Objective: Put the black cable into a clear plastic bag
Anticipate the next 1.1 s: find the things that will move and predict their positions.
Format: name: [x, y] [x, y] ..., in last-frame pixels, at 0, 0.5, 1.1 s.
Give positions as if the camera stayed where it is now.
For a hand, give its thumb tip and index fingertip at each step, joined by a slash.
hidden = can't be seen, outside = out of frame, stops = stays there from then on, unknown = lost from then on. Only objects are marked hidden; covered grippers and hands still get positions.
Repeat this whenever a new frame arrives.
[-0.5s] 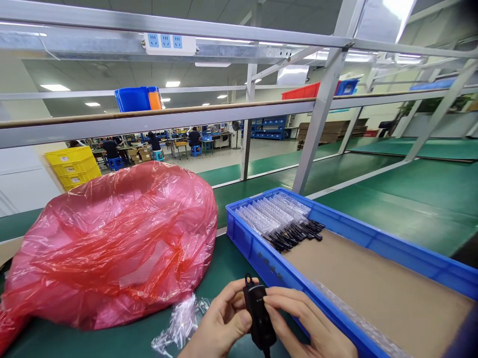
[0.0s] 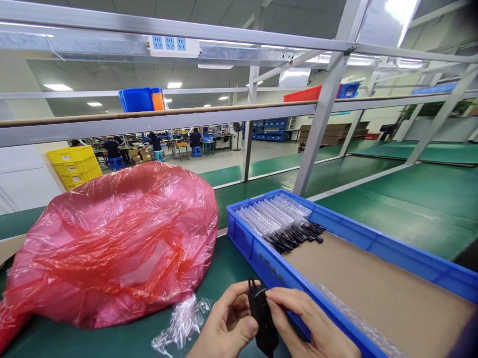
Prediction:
black cable with inline controller: [262, 317] [259, 316] [252, 314]
left hand: [254, 323]/[259, 286] [252, 320]/[256, 284] [238, 312]/[246, 282]
right hand: [276, 304]/[270, 301] [272, 309]/[267, 307] [281, 291]/[280, 300]

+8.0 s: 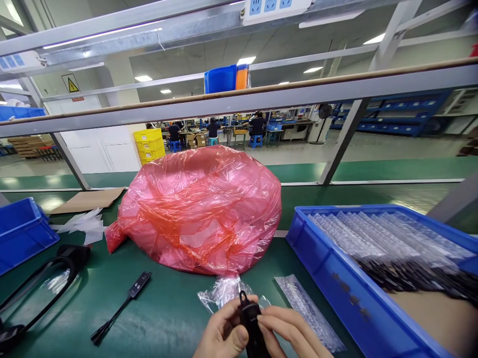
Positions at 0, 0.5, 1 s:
black cable with inline controller: [252, 326] [254, 325] [244, 320]
left hand: [245, 332]/[255, 300] [247, 330]/[256, 298] [231, 314]/[243, 293]

